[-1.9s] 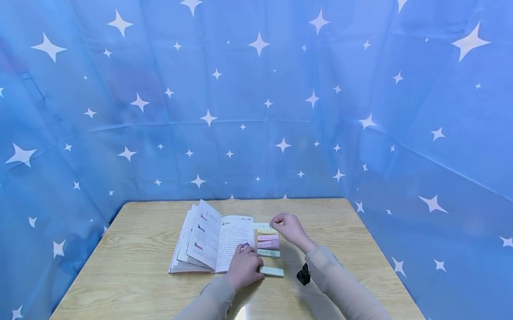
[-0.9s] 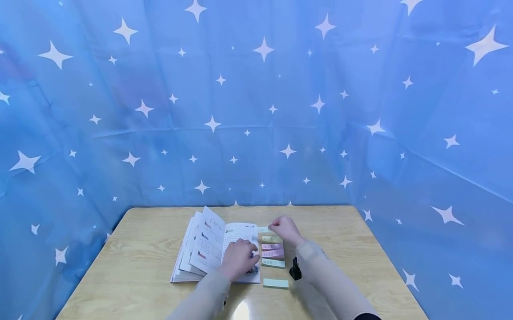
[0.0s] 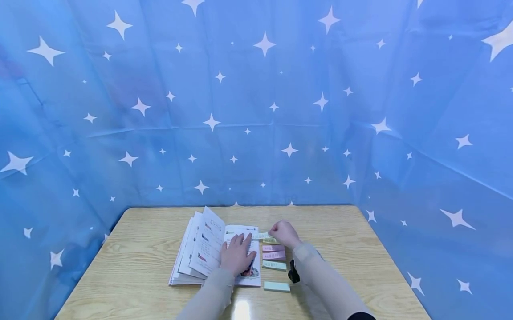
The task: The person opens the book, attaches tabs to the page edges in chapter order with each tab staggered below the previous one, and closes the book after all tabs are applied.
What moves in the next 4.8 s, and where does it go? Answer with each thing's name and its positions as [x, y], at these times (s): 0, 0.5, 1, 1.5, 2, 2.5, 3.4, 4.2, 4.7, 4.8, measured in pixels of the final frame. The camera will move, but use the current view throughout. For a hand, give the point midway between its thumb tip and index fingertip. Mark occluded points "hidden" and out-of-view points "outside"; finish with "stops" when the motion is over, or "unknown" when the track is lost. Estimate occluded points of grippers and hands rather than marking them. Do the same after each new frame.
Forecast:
left hand: [260, 244] [260, 245] [261, 245] [260, 246] [259, 245] [259, 245] [263, 247] [258, 252] [250, 276] [249, 277]
right hand: [279, 235] [277, 237] [278, 237] [278, 233] [267, 261] [264, 293] [265, 297] [266, 295] [262, 291] [264, 286]

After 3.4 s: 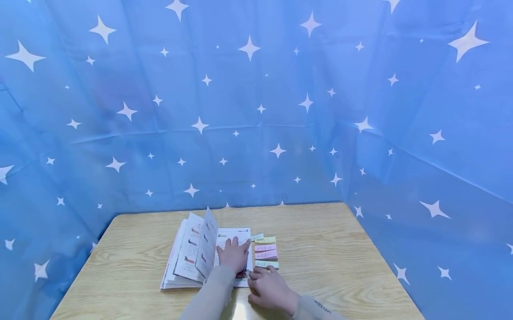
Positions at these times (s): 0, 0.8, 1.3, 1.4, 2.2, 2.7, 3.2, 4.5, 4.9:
pale green sticky tab: [256, 236] [256, 236] [256, 236] [256, 236] [256, 236] [256, 236] [242, 218] [221, 226] [202, 223]
left hand: [256, 247] [251, 252] [243, 276] [242, 277] [240, 278] [237, 272] [236, 257] [227, 253] [215, 256]
right hand: [258, 295] [259, 294] [255, 289] [257, 285] [264, 282] [264, 283] [257, 285] [244, 292] [244, 292]

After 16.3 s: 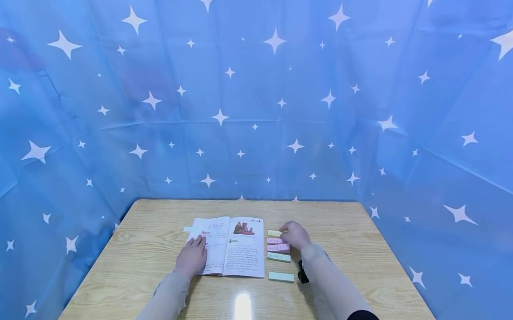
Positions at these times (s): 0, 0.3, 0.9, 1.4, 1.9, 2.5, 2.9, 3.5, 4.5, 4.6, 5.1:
yellow sticky tab pad: [277, 233] [278, 232] [279, 233] [282, 231] [281, 229] [279, 233] [275, 236] [269, 239] stops
left hand: [211, 244] [211, 245] [211, 245] [212, 242] [221, 237] [240, 233] [258, 235] [268, 240] stops

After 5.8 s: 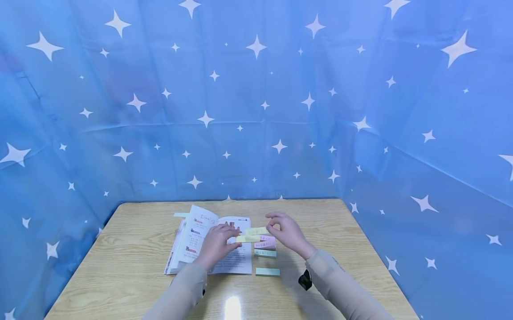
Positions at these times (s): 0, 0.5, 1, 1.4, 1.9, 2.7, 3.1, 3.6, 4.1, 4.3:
yellow sticky tab pad: [248, 238] [263, 264] [271, 281] [270, 282] stops
left hand: [247, 240] [262, 264] [270, 282] [267, 285] [266, 285] [266, 286] [261, 258] [252, 237] stops

